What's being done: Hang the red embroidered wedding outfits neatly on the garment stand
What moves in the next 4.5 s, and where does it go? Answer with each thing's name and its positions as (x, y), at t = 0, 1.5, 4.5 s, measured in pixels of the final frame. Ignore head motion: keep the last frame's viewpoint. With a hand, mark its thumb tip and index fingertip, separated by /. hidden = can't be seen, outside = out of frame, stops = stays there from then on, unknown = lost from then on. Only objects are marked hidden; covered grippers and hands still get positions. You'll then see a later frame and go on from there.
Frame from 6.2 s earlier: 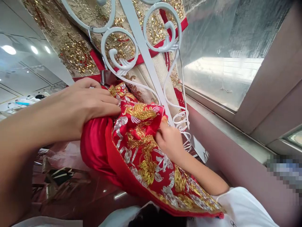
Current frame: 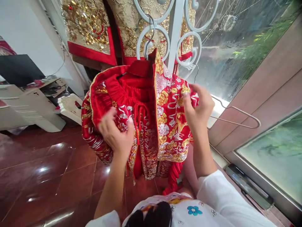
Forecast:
red embroidered wedding jacket: (163, 117) (137, 125) (143, 122)
left hand: (133, 121)/(120, 111) (111, 65)/(110, 74) (108, 90)/(105, 84)
right hand: (186, 93)/(186, 84) (190, 82)/(182, 87) unknown

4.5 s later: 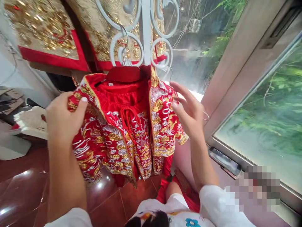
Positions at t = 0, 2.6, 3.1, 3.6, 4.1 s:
red embroidered wedding jacket: (130, 126) (132, 127) (136, 124) (126, 140) (122, 131)
left hand: (86, 99)/(81, 93) (97, 110)/(75, 87) (119, 120)/(114, 126) (124, 107)/(118, 119) (146, 123)/(147, 121)

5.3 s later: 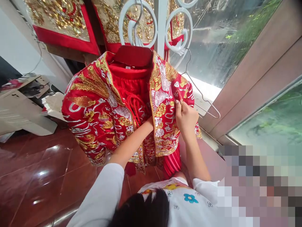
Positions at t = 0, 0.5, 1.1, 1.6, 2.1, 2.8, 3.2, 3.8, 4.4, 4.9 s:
red embroidered wedding jacket: (130, 117) (132, 115) (131, 109) (127, 114) (124, 109) (133, 105) (135, 105) (136, 105) stops
right hand: (177, 102)/(180, 113) (191, 88)/(200, 106) (168, 119)/(172, 110) (187, 124)/(187, 123) (169, 149)/(171, 145) (165, 155)/(161, 154) (155, 160)/(155, 158) (155, 159)/(156, 155) stops

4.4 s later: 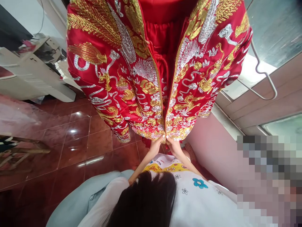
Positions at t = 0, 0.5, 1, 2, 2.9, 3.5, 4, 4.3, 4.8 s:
right hand: (166, 137)/(169, 131) (167, 137)/(167, 132) (167, 137)/(167, 134) (166, 137)/(168, 132) (168, 135)/(169, 132) (169, 136)/(170, 133) (169, 137)/(170, 136) stops

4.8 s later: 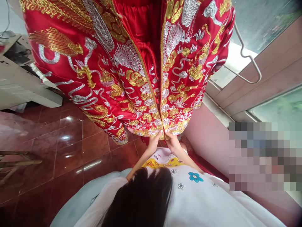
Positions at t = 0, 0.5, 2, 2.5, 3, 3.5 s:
left hand: (162, 131)/(158, 126) (161, 131)/(160, 130) (161, 132)/(161, 131) (161, 132)/(160, 130) (161, 130)/(158, 126) (161, 130)/(159, 126)

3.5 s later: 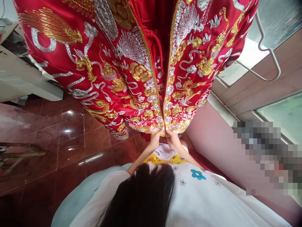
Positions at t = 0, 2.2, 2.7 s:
red embroidered wedding jacket: (146, 66) (147, 60) (148, 59)
left hand: (164, 128)/(161, 123) (164, 126)/(167, 128) unknown
right hand: (166, 129)/(168, 126) (163, 126)/(165, 128) (162, 127)/(162, 128)

